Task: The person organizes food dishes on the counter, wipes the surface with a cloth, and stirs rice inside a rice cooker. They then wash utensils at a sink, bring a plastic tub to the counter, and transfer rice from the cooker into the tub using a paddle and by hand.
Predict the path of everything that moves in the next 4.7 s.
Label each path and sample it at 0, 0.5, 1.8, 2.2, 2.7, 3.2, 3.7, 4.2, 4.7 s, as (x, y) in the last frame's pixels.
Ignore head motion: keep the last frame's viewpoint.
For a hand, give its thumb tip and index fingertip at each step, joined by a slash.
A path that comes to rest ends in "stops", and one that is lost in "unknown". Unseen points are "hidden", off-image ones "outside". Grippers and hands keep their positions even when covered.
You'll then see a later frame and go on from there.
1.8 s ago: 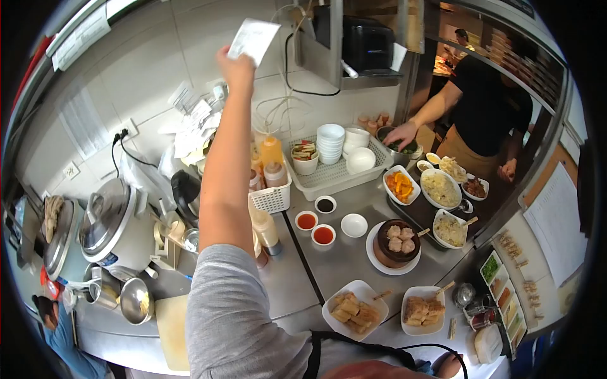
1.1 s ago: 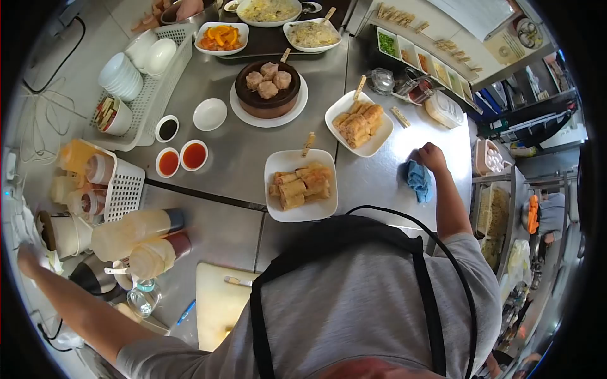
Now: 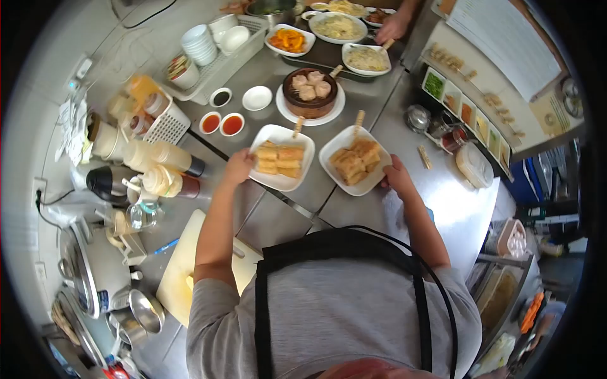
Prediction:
white dish of neatly stacked spring rolls: (280, 158) (269, 149) stops
white dish of fried rolls: (356, 160) (330, 167) stops
wooden clothespin: (425, 157) (425, 157) (459, 117) (487, 110) hidden hidden hidden hidden hidden
left hand: (250, 159)/(252, 155) (241, 147)/(244, 147) (237, 205)/(228, 194) (245, 208)/(238, 197) (251, 211)/(241, 201) (223, 253)/(213, 245) (197, 317)/(189, 311) outside outside
right hand: (386, 167)/(382, 159) (362, 175)/(360, 164) (470, 122)/(470, 120) (495, 115)/(494, 115) (478, 87)/(480, 84) (483, 74)/(486, 67) (366, 58)/(360, 38) (145, 307)/(142, 301) (134, 279)/(132, 277)

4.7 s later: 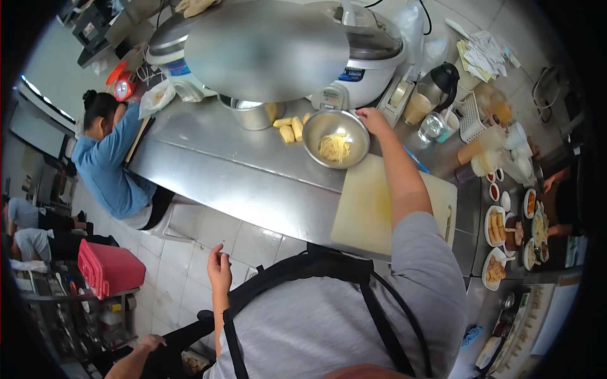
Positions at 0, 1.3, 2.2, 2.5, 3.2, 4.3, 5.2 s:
white rice paddle: hidden (334, 238) (298, 253) (179, 255) (125, 239) (152, 12) outside
blue cloth: (471, 334) (471, 334) (376, 272) (316, 212) (238, 156) (215, 139) (215, 139)
large steel rice cooker lid: (174, 34) (174, 34) (174, 34) (174, 34) hidden (165, 32) outside
tan towel: (196, 7) (196, 7) hidden hidden hidden outside outside
left hand: (224, 254)/(222, 246) (347, 245)/(350, 249) (312, 261)/(319, 263) (189, 256)/(198, 256) (132, 238)/(139, 236) (142, 120)/(146, 112) (144, 109)/(148, 107)
right hand: (360, 117)/(357, 112) (456, 316)/(462, 309) (398, 277)/(400, 269) (313, 203)/(324, 187) (232, 152)/(236, 143) (161, 24)/(169, 18) outside

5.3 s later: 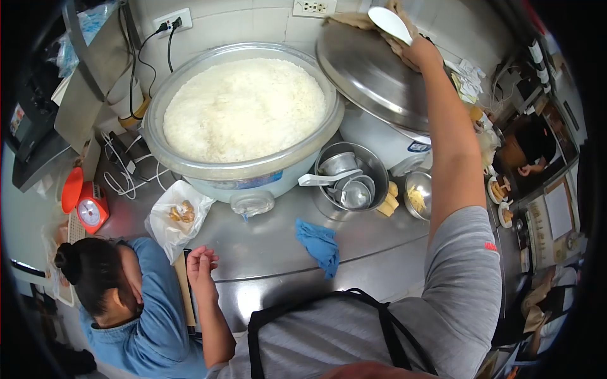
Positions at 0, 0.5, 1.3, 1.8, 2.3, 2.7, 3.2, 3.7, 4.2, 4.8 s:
white rice paddle: (392, 26) (400, 30) (289, 70) (290, 70) (297, 89) (272, 59) (270, 92) (269, 91) (268, 90) (185, 118)
large steel rice cooker lid: (377, 74) (381, 83) (313, 70) stops
tan towel: (391, 33) (389, 48) (382, 45) stops
left hand: (203, 255)/(205, 249) (184, 226)/(180, 219) (155, 139)/(140, 125) (154, 133)/(138, 120) (152, 135)/(135, 122) (155, 135)/(140, 121) (151, 133)/(138, 122) (152, 148)/(144, 136) (151, 144)/(145, 131) (150, 130)/(133, 122)
right hand: (410, 54)/(415, 47) (405, 42)/(415, 46) (305, 70)/(305, 65) (306, 68)/(306, 62) (313, 89)/(314, 85) (292, 50)/(290, 47) (281, 88)/(284, 85) (287, 65)/(289, 60) (287, 76)/(286, 75) (194, 106)/(195, 103)

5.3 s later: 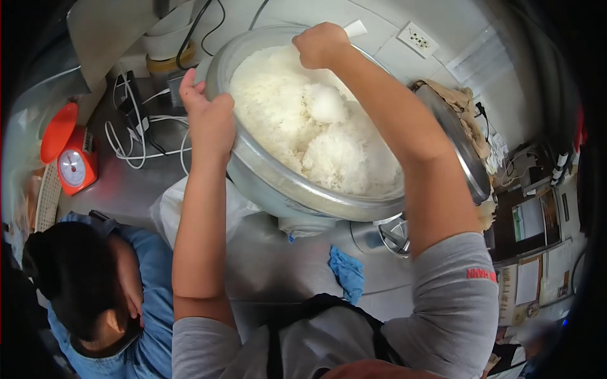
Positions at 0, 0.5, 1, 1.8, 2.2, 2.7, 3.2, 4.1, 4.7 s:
white rice paddle: (354, 30) (327, 45) (387, 75) (368, 70) (359, 68) (251, 49) (280, 98) (309, 83) (321, 59)
left hand: (226, 96)/(195, 72) (190, 63)/(201, 66) (206, 62)/(215, 72) (207, 63)/(207, 72) (205, 62)/(210, 72) stops
right hand: (321, 54)/(314, 51) (353, 47)/(347, 41) (339, 88)/(338, 83) (359, 83)/(355, 77) (419, 73)/(410, 63) outside (250, 41)/(273, 57) (280, 39)/(297, 45) (311, 28)/(317, 37)

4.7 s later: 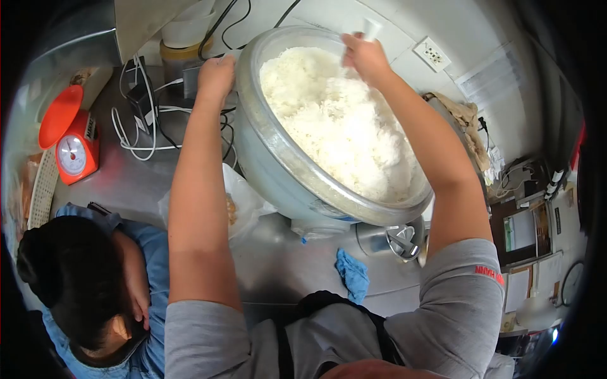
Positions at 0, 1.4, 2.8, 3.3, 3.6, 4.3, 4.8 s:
white rice paddle: (349, 66) (384, 129) (388, 48) (377, 185) (413, 155) (473, 212) (459, 333)
left hand: (231, 57)/(236, 68) (230, 53)/(238, 66) (226, 60)/(227, 67) (231, 53)/(237, 58) (231, 55)/(238, 60) (245, 51)/(249, 57) (484, 159)/(464, 136)
right hand: (342, 35)/(348, 44) (413, 132)/(408, 111) (347, 57)/(347, 56) (409, 188)/(399, 182) (378, 165)/(373, 162) (460, 242)/(465, 232) (446, 348)/(451, 342)

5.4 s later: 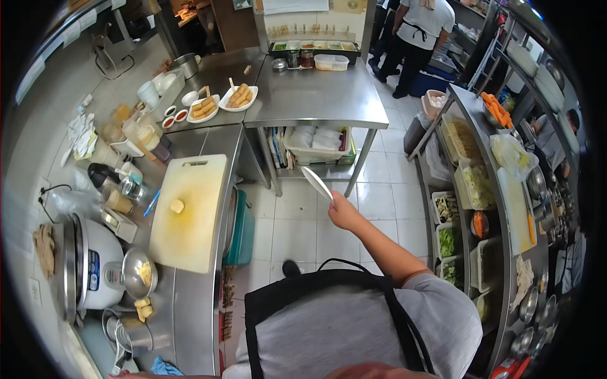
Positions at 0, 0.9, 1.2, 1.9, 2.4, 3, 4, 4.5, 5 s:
white dish of neatly stacked spring rolls: (203, 109) (203, 109) (203, 109) (213, 87) (209, 69) stops
white dish of fried rolls: (239, 98) (239, 98) (239, 98) (242, 105) (236, 68) (237, 61) stops
white rice paddle: (318, 184) (334, 112) (305, 88) (257, 86) (251, 54) (252, 50) (247, 54) (264, 39) (323, 22)
wooden clothespin: (248, 69) (248, 69) (248, 69) (248, 69) (248, 69) (248, 69) (245, 64) (255, 53) (311, 30)
wooden clothespin: hidden (200, 91) (200, 91) (200, 91) (200, 91) (200, 91) (200, 91) (200, 91) (213, 84)
left hand: (97, 358)/(99, 354) (188, 112)/(187, 113) (198, 121)/(200, 125) (213, 95)/(212, 94) (209, 73)/(210, 74) (198, 80)/(192, 79) (159, 113)/(158, 117) (201, 82)/(198, 81) (216, 77)/(213, 79)
right hand: (332, 208)/(327, 197) (341, 125)/(337, 121) (307, 101)/(308, 102) (259, 96)/(257, 91) (248, 63)/(251, 62) (245, 57)/(255, 57) (244, 63)/(245, 63) (258, 48)/(259, 49) (314, 30)/(316, 30)

